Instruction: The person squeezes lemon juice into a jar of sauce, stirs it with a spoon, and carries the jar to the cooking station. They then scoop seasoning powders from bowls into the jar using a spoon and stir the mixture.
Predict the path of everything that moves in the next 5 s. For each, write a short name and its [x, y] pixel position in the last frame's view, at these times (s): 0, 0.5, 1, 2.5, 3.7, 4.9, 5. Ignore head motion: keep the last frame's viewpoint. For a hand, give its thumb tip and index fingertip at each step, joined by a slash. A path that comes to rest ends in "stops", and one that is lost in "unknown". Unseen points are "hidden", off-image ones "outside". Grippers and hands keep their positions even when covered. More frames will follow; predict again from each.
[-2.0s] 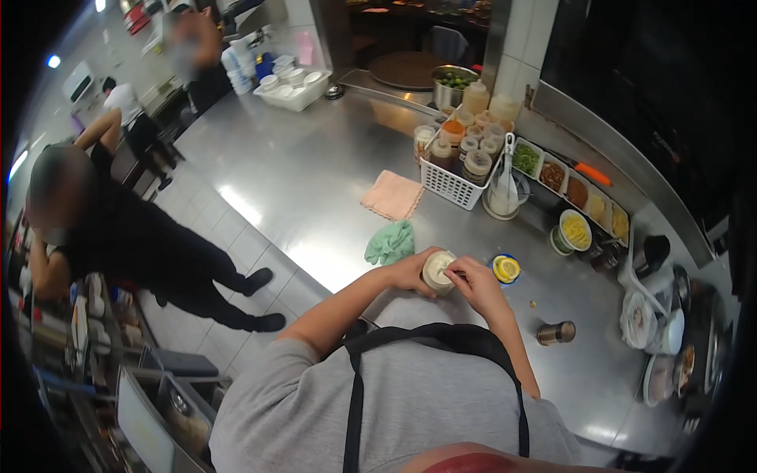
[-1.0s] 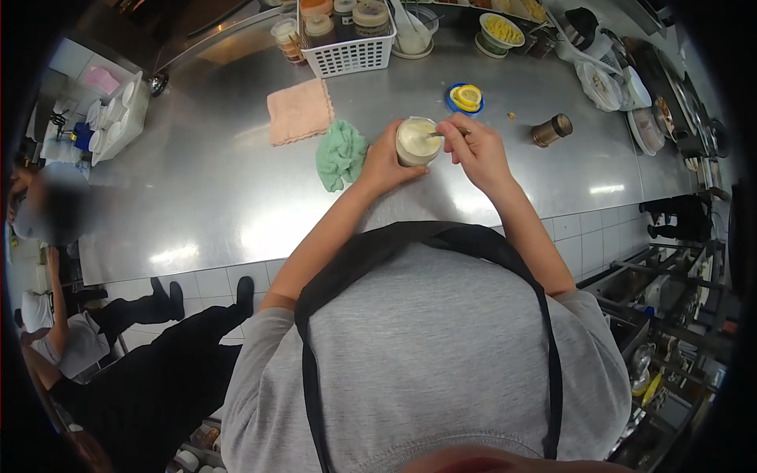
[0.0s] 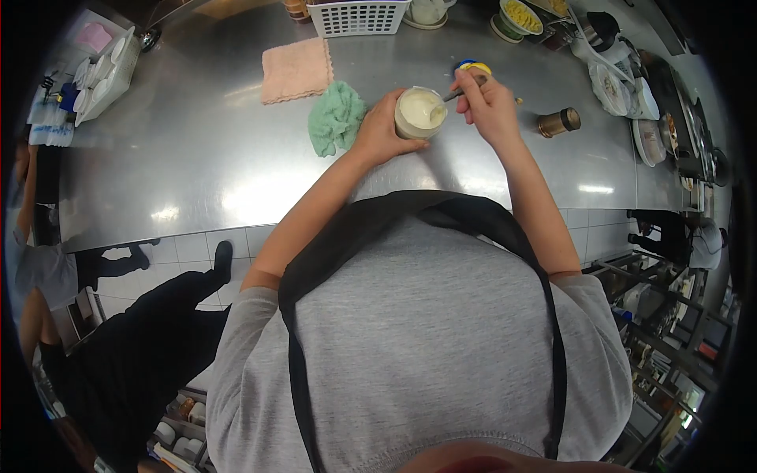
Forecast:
metal spoon: [450, 98] [441, 102] [434, 106] [445, 102] [440, 102] stops
right hand: [458, 72]/[452, 90] [442, 77]/[443, 96] [431, 93]/[434, 102] [437, 88]/[446, 99] [438, 86]/[444, 97] [440, 105]/[452, 100] [437, 97]/[449, 99]

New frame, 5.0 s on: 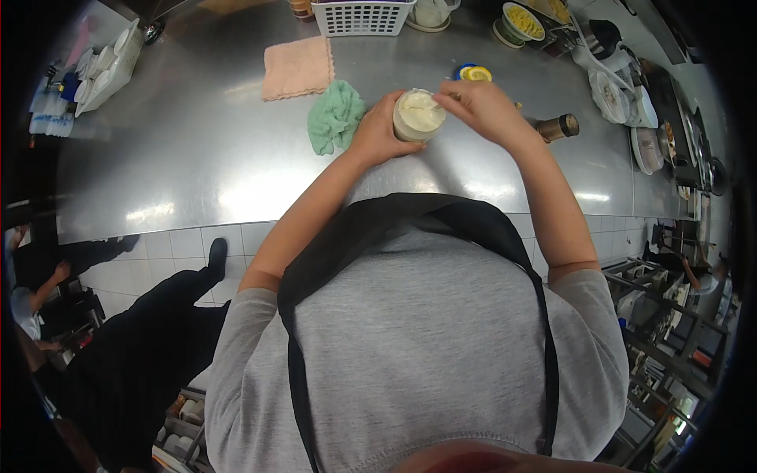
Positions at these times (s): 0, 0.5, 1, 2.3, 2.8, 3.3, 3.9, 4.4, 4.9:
metal spoon: [434, 103] [457, 98] [436, 110] [455, 106] [449, 96] [453, 105] [457, 99] [444, 99] [440, 103]
right hand: [437, 98]/[449, 100] [466, 80]/[472, 98] [438, 103]/[444, 106] [462, 97]/[468, 101] [455, 87]/[463, 94] [452, 98]/[464, 101] [459, 82]/[461, 103] [443, 92]/[443, 97] [434, 91]/[441, 104]

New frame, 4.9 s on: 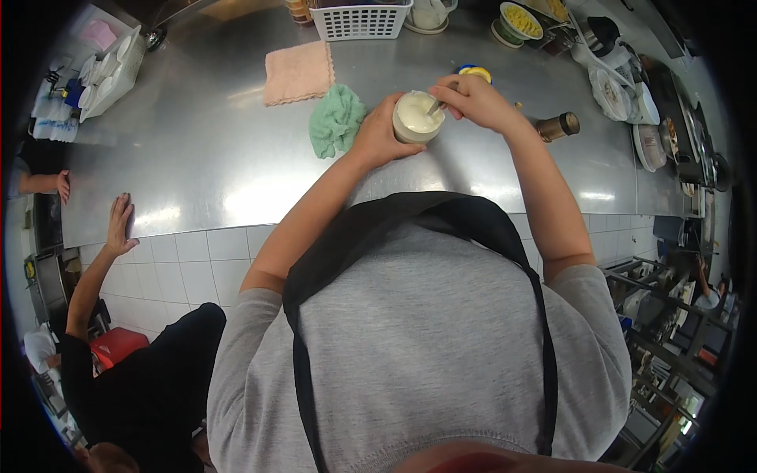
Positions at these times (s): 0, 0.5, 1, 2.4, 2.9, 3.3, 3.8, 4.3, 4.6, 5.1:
metal spoon: [438, 104] hidden hidden [448, 108] [459, 100] [433, 111] [444, 100] [441, 102] [427, 114] [430, 115]
left hand: [421, 148]/[405, 95] [423, 148]/[415, 110] [427, 149]/[412, 97] [423, 148]/[405, 96] stops
right hand: [432, 93]/[439, 106] [418, 137]/[412, 132] [435, 106]/[435, 104] [439, 96]/[446, 105] [467, 82]/[470, 91] [431, 103]/[439, 109] [448, 92]/[458, 92] [443, 91]/[452, 96] [427, 104]/[436, 106] [429, 104]/[439, 105]

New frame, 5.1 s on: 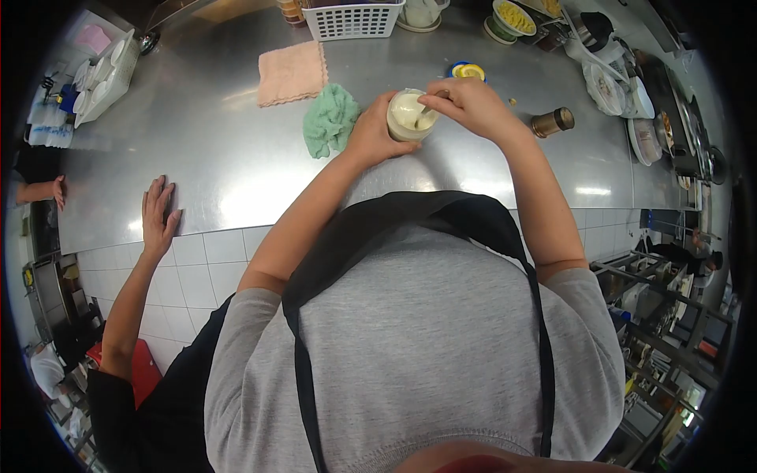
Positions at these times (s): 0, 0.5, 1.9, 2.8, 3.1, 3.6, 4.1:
metal spoon: [423, 112] [427, 117] [430, 102] [436, 96] [443, 110] stops
right hand: [422, 101]/[432, 102] [433, 113]/[438, 111] [442, 97]/[449, 97] [444, 94]/[451, 94] [451, 107]/[458, 103] [448, 102]/[453, 103] [449, 109]/[458, 106]

